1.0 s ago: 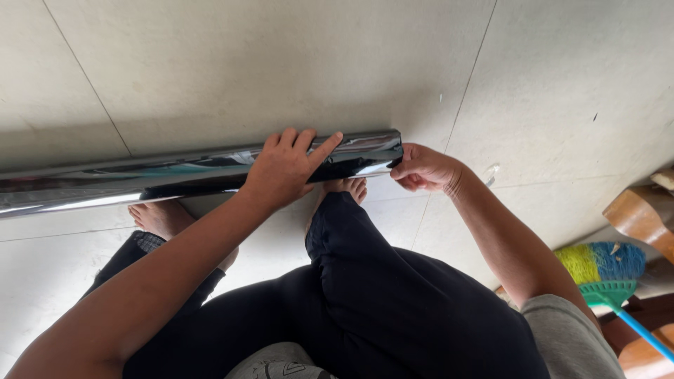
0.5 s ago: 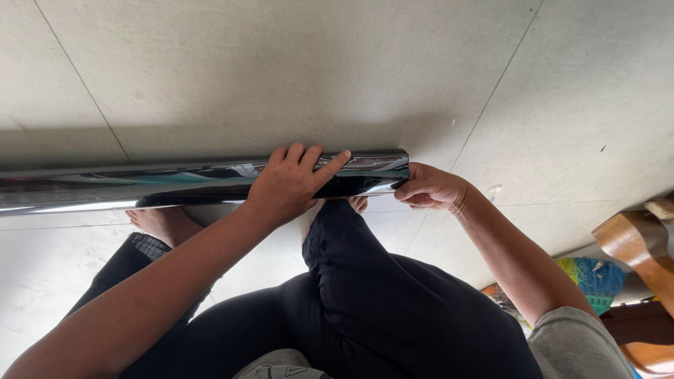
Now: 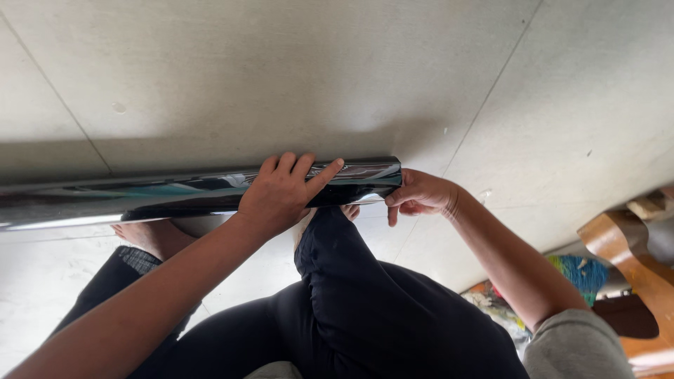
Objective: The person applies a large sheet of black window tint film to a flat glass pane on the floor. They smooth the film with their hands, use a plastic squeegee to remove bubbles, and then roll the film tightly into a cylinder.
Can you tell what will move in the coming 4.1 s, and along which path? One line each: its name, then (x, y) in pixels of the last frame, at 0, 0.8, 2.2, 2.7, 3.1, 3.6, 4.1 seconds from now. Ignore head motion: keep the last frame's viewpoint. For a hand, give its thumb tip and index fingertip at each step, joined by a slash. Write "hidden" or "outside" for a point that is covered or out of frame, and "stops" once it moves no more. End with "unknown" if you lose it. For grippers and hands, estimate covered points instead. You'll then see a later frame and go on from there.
roll of black window tint film: (190, 195) (190, 194) (202, 204) (195, 200) (194, 200) (188, 197) (189, 199)
right hand: (386, 201)/(373, 190) (388, 200)/(386, 196) (391, 216)/(379, 205) (388, 211)/(379, 204) (389, 210)/(371, 197) stops

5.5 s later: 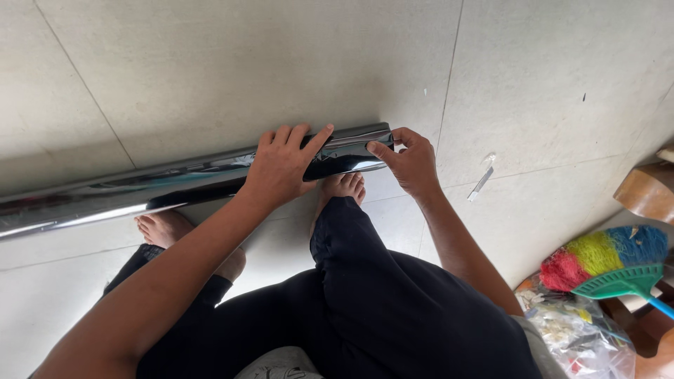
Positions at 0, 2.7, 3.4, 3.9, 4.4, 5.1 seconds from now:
roll of black window tint film: (195, 180) (310, 124) (188, 135) (72, 169) (89, 167) (112, 169)
right hand: (370, 147)/(379, 150) (445, 88)/(452, 74) (490, 103)/(500, 88) (323, 110)/(304, 89) (328, 128)/(303, 119) (323, 143)/(307, 149)

